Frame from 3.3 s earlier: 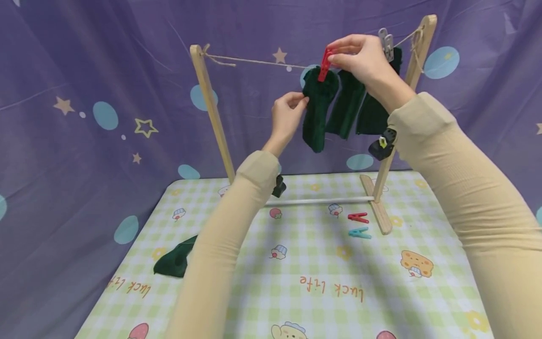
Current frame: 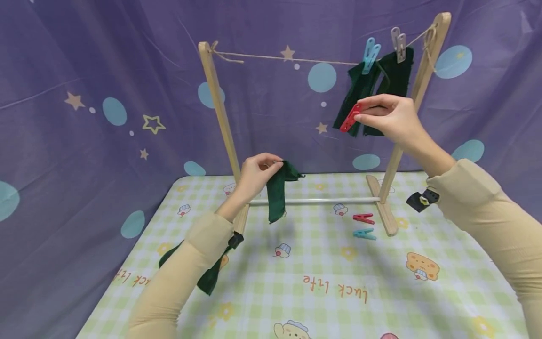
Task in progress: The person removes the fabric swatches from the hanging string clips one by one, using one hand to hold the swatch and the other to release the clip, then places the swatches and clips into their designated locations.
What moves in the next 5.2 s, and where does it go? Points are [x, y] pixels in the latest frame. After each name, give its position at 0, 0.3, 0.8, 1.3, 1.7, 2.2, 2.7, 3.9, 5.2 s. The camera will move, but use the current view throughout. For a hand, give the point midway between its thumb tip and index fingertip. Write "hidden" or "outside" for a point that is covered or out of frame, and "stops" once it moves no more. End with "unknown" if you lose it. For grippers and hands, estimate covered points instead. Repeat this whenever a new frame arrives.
dark green fabric swatch: [277, 189] [273, 199] [265, 214] [259, 227] [255, 238] [252, 251] [251, 263] [253, 269] [251, 269]
red clothespin: [351, 118] [352, 134] [352, 156] [351, 174] [354, 188] [354, 210] [356, 224] [363, 237] [370, 245]
left hand: [277, 162] [272, 173] [263, 190] [258, 204] [252, 213] [250, 228] [248, 237] [241, 246] [238, 248]
right hand: [350, 111] [351, 129] [351, 153] [350, 171] [353, 186] [355, 207] [356, 220] [364, 233] [373, 244]

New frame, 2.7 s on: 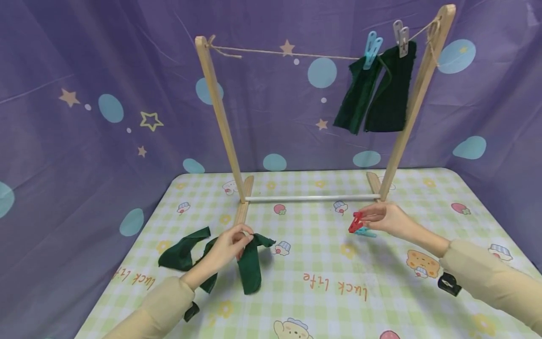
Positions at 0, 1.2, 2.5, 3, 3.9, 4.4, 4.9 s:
red clothespin: [357, 223] [363, 236] [371, 243] stops
left hand: [247, 236] [241, 244] [237, 246] [237, 242] [246, 213] [260, 189] [281, 163]
right hand: [356, 218] [365, 231] [374, 242] [375, 238] [378, 202] [383, 175] [385, 142]

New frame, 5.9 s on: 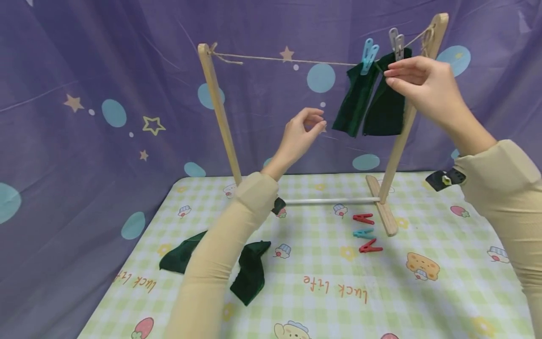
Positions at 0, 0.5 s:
left hand: [318, 118] [333, 107]
right hand: [382, 76] [378, 51]

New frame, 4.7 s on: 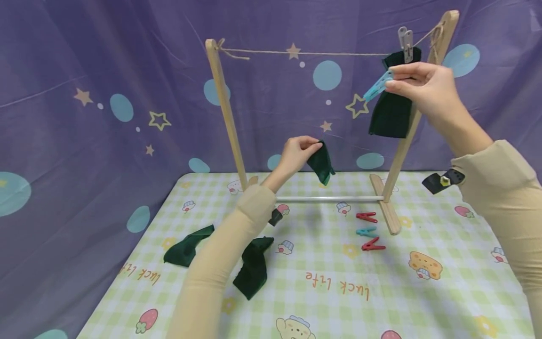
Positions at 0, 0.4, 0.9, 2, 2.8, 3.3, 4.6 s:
dark green fabric swatch: [320, 163] [313, 175] [305, 192] [293, 227] [291, 247] [289, 255] [289, 259]
light blue clothespin: [378, 87] [375, 110] [374, 140] [372, 195] [369, 231] [371, 246] [375, 262]
left hand: [315, 144] [307, 156] [302, 174] [290, 210] [288, 231] [284, 243] [277, 265]
right hand: [382, 79] [378, 105] [375, 135] [373, 193] [370, 228] [373, 242] [378, 259]

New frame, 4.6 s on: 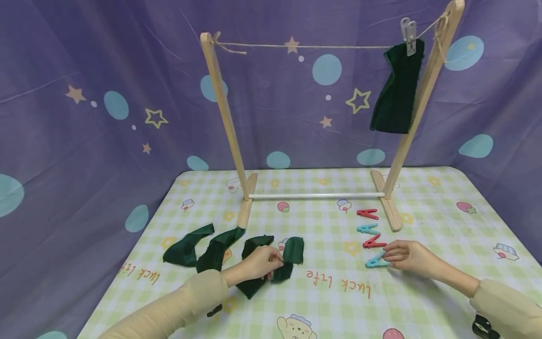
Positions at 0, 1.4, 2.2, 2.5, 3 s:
left hand: [277, 264] [309, 188] [329, 148] [336, 139] [349, 119]
right hand: [380, 257] [402, 163] [417, 108] [424, 87] [429, 53]

